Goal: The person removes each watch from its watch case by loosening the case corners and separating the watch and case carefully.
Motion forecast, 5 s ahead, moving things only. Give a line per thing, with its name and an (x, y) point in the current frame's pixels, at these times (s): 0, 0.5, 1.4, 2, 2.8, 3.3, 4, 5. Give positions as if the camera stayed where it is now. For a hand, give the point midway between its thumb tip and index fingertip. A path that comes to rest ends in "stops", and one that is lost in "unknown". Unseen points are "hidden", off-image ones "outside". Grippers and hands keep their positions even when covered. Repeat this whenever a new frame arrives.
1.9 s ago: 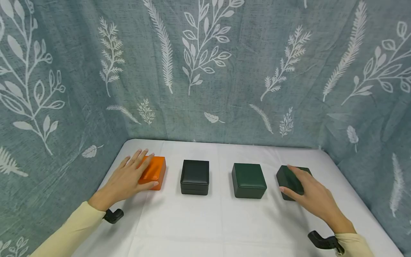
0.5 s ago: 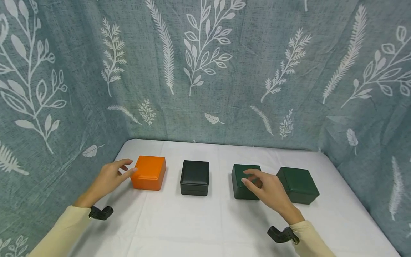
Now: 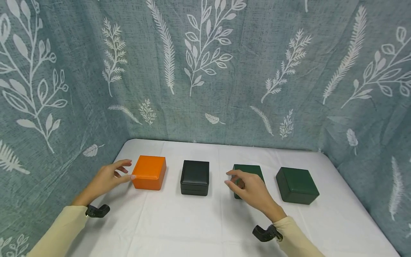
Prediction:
left hand: (141, 167) (142, 170) (144, 172) (146, 172) (147, 171) stops
right hand: (229, 177) (214, 177) (181, 181) (167, 178) (162, 175) (161, 173) stops

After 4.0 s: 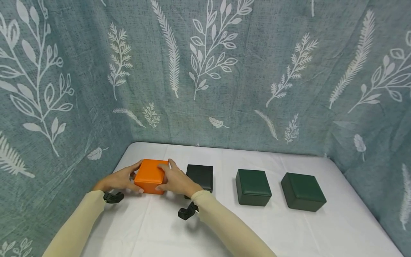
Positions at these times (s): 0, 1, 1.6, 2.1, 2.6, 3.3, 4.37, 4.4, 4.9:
right hand: (163, 175) (164, 174) (164, 172) (164, 168) (164, 163) (166, 161) (173, 152) stops

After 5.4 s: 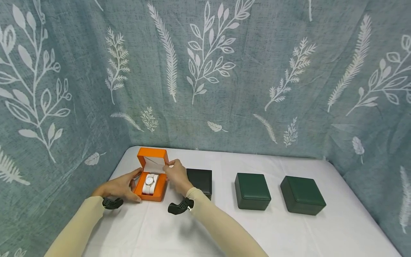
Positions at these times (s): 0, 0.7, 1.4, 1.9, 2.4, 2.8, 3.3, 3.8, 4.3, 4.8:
right hand: (172, 164) (164, 180) stops

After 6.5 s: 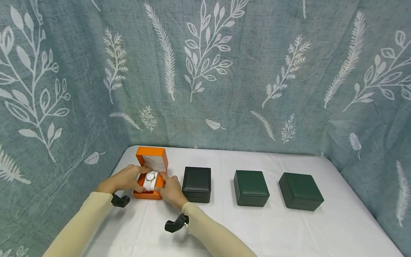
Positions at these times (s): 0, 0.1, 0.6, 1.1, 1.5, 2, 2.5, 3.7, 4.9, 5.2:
left hand: (156, 178) (156, 179) (156, 180) (156, 178) (156, 178) (155, 176) (153, 178) (150, 177) stops
right hand: (164, 178) (164, 179) (164, 178) (164, 178) (165, 179) (164, 179) (160, 179) (147, 179) stops

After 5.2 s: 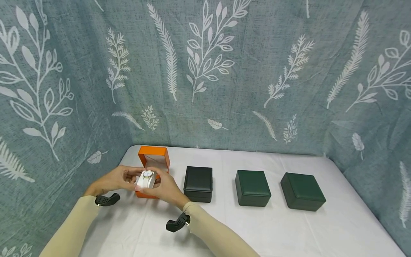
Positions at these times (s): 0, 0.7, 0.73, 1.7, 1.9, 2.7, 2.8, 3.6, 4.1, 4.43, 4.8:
white wristwatch: (147, 176) (146, 177) (146, 176) (152, 175) (150, 175) (152, 174) (152, 174) (149, 183) (144, 197) (142, 205) (142, 209)
white watch cushion: (145, 181) (144, 182) (144, 181) (136, 180) (136, 181) (137, 180) (137, 180) (138, 178) (140, 178) stops
left hand: (150, 176) (149, 177) (149, 177) (141, 176) (140, 176) (141, 175) (141, 175) (143, 174) stops
right hand: (150, 177) (150, 178) (150, 178) (156, 175) (155, 175) (157, 174) (157, 174) (154, 181) (148, 196) (146, 204) (145, 208)

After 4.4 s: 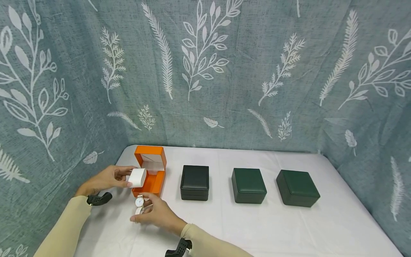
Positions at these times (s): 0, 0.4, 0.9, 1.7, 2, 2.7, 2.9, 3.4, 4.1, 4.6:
white wristwatch: (139, 203) (139, 208) (142, 207) (141, 210) stops
right hand: (144, 203) (143, 206) (143, 208) (145, 204) (144, 205) (146, 205) (147, 205) (149, 202) (157, 187) (160, 180)

